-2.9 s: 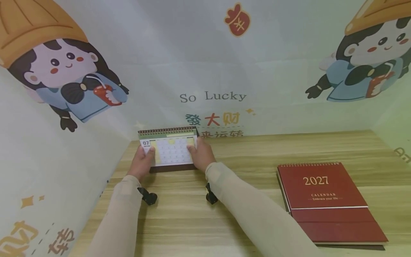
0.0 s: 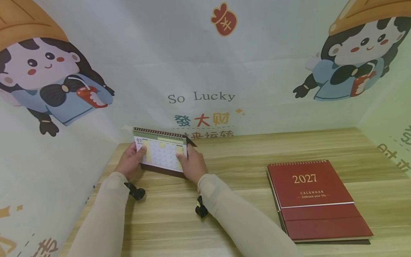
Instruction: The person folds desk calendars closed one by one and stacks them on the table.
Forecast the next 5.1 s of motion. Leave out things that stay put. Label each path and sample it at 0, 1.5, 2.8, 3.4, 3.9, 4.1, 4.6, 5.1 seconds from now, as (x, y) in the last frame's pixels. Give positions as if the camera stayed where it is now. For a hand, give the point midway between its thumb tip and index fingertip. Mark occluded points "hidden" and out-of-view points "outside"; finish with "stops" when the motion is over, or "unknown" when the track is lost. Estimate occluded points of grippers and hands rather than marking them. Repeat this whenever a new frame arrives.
left hand: (145, 141) (146, 141) (141, 134) stops
right hand: (177, 152) (177, 153) (186, 147) (174, 138) (174, 140) (173, 140) (173, 141) (171, 134)

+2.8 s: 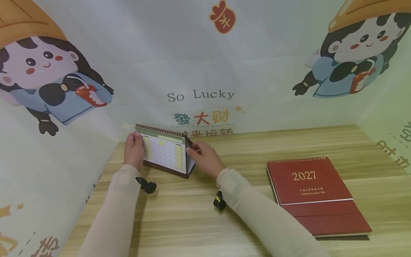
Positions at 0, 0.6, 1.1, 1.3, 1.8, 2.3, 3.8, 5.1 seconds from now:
left hand: (140, 133) (141, 133) (140, 133) (140, 133) (140, 132) (140, 133) (140, 132) (135, 121)
right hand: (185, 146) (174, 137) (174, 138) (173, 138) (173, 139) (171, 133) stops

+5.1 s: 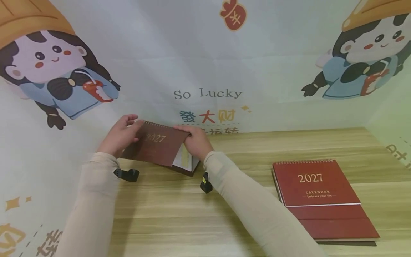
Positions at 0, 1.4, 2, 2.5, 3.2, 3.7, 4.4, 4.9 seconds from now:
brown 2027 desk calendar: (162, 147) (172, 149) (171, 149) (169, 148) (169, 146) (169, 148) (168, 149) (167, 145)
left hand: (141, 118) (158, 124) (158, 125) (152, 130) (154, 135) (152, 136) (153, 143) (151, 138)
right hand: (177, 130) (176, 131) (177, 135) (177, 140) (178, 142) (177, 142) (178, 143) (176, 136)

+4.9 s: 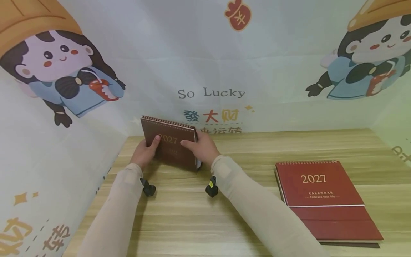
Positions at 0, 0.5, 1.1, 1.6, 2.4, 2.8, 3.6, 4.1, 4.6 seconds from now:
brown 2027 desk calendar: (170, 143) (170, 137) (197, 140) (215, 165) (229, 186) (230, 191) stops
left hand: (155, 137) (151, 128) (170, 132) (188, 157) (199, 174) (199, 178) (217, 176) (217, 176) unknown
right hand: (180, 135) (180, 127) (211, 123) (229, 138) (244, 159) (244, 160) (229, 169) unknown

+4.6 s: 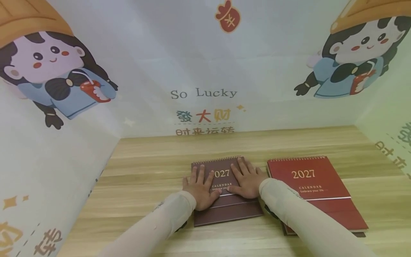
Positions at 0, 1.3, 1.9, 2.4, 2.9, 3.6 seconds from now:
brown 2027 desk calendar: (224, 190) (224, 189) (223, 190) (224, 186) (242, 176) (302, 185)
right hand: (223, 172) (229, 165) (233, 162) (239, 162) (256, 152) (308, 158)

